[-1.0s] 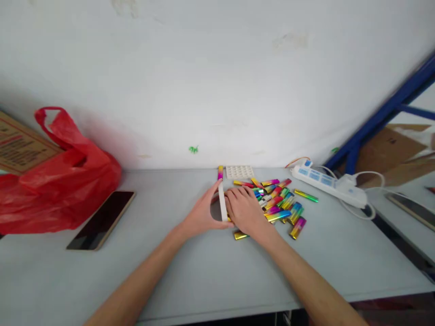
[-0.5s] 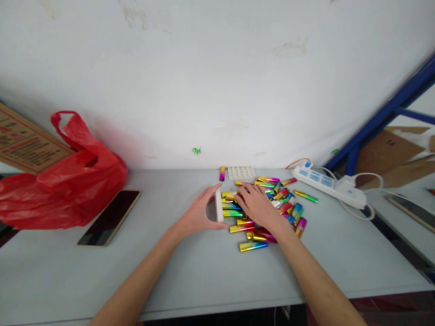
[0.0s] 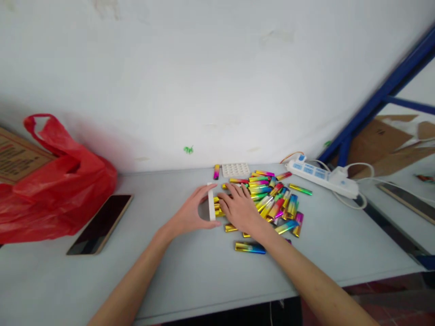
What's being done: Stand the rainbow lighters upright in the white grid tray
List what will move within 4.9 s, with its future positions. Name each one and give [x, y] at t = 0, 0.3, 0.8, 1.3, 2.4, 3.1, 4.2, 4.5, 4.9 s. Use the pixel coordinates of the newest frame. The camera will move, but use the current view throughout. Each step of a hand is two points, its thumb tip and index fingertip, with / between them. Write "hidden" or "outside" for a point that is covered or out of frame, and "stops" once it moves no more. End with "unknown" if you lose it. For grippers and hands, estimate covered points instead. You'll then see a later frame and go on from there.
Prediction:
white grid tray: [211, 203] [210, 202] [209, 206] [188, 186] [200, 176] [207, 171] stops
white grid tray: [236, 169] [236, 169] [236, 169] [236, 169] [236, 169] [237, 169] [193, 204] [201, 201] [202, 202]
left hand: [219, 223]/[218, 185] [220, 224]/[218, 188] [211, 224]/[214, 190] [195, 196]/[185, 181] [203, 186]/[201, 185] [226, 176]/[225, 174] [187, 215]/[181, 199] [193, 215]/[193, 198] [196, 214]/[194, 196]
right hand: [221, 200]/[219, 196] [221, 201]/[219, 195] [217, 205]/[217, 200] [219, 201]/[220, 198] [225, 189]/[227, 192] [244, 179]/[240, 181] [263, 178]/[261, 171] [262, 178]/[261, 174] [264, 170]/[264, 169]

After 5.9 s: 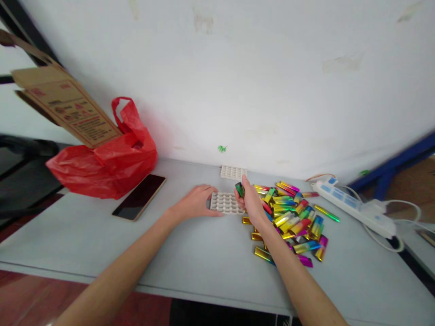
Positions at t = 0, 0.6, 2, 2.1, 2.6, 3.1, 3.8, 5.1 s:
green and gold lighter: [240, 190] [250, 192] [220, 189] [218, 190] [216, 187] stops
left hand: [223, 216]/[218, 198] [217, 215]/[217, 189] [216, 216]/[213, 198] [216, 216]/[212, 199] [215, 215]/[210, 198] stops
right hand: [242, 173]/[238, 196] [249, 180]/[249, 203] [222, 188]/[221, 191] [219, 189]/[218, 191] [240, 189]/[237, 190] [256, 196]/[254, 193] [262, 181]/[260, 178] [239, 186]/[249, 204]

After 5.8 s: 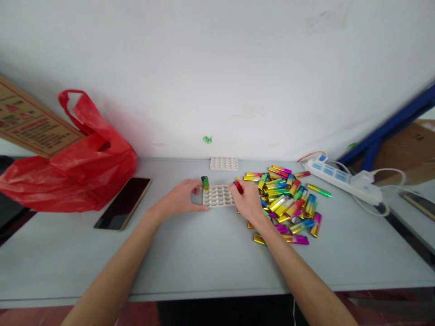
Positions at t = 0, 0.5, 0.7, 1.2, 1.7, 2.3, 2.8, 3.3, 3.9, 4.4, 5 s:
red and gold lighter: [239, 188] [223, 192] [216, 189] [209, 188] [208, 185] stops
green and gold lighter: [262, 181] [262, 181] [262, 181] [262, 181] [262, 181] [262, 181] [261, 176] [251, 180] [237, 188] [236, 189] [219, 195]
right hand: [229, 182]/[237, 195] [217, 186]/[224, 196] [215, 184]/[220, 195] [206, 189]/[208, 191] [205, 189]/[208, 187] [215, 187]/[218, 188] [256, 176]/[260, 172] unknown

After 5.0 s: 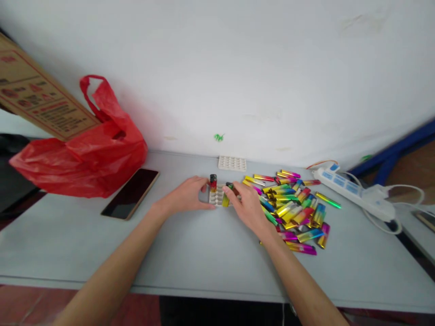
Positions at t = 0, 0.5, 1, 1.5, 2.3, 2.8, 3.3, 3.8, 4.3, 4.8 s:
green and gold lighter: [227, 195] [215, 189] stops
magenta and gold lighter: [253, 186] [253, 186] [253, 186] [250, 186] [256, 181] [243, 190] [245, 190] [232, 190] [218, 192] [216, 194]
right hand: [224, 187]/[230, 199] [212, 191]/[216, 191] [224, 186]/[227, 188] [252, 187]/[253, 188] [257, 171]/[252, 176] [231, 183]/[242, 201] [234, 182]/[243, 198] [225, 187]/[227, 195] [213, 196]/[215, 196] [212, 197]/[213, 196]

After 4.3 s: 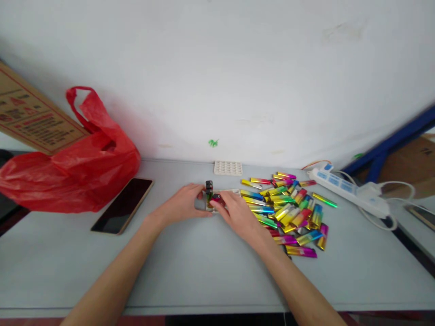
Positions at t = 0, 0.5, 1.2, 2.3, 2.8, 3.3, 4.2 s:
red and gold lighter: [260, 181] [260, 181] [260, 181] [254, 187] [243, 195] [243, 196] [215, 203]
right hand: [211, 203]/[213, 203] [209, 205]/[210, 203] [265, 180]/[260, 173] [244, 179]/[246, 192] [232, 189]/[240, 203] [232, 190]/[238, 203] [209, 208]/[214, 206]

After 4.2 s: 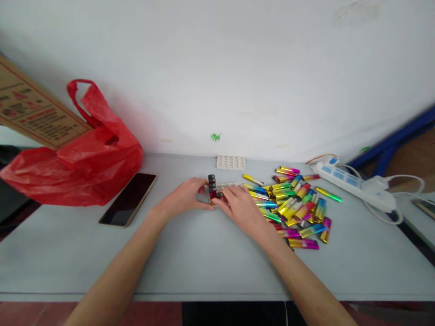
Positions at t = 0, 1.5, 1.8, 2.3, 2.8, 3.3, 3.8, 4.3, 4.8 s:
white grid tray: [226, 192] [227, 198] stops
blue and gold lighter: [257, 189] [253, 181] [249, 182] [249, 186] [247, 185] [230, 182] [222, 184] stops
right hand: [212, 201]/[217, 199] [252, 171]/[247, 177] [240, 176]/[243, 188] [240, 180]/[247, 194] [237, 179]/[241, 190] [229, 185]/[229, 188] [227, 188]/[227, 182] [256, 184]/[255, 181] [253, 171]/[247, 170]

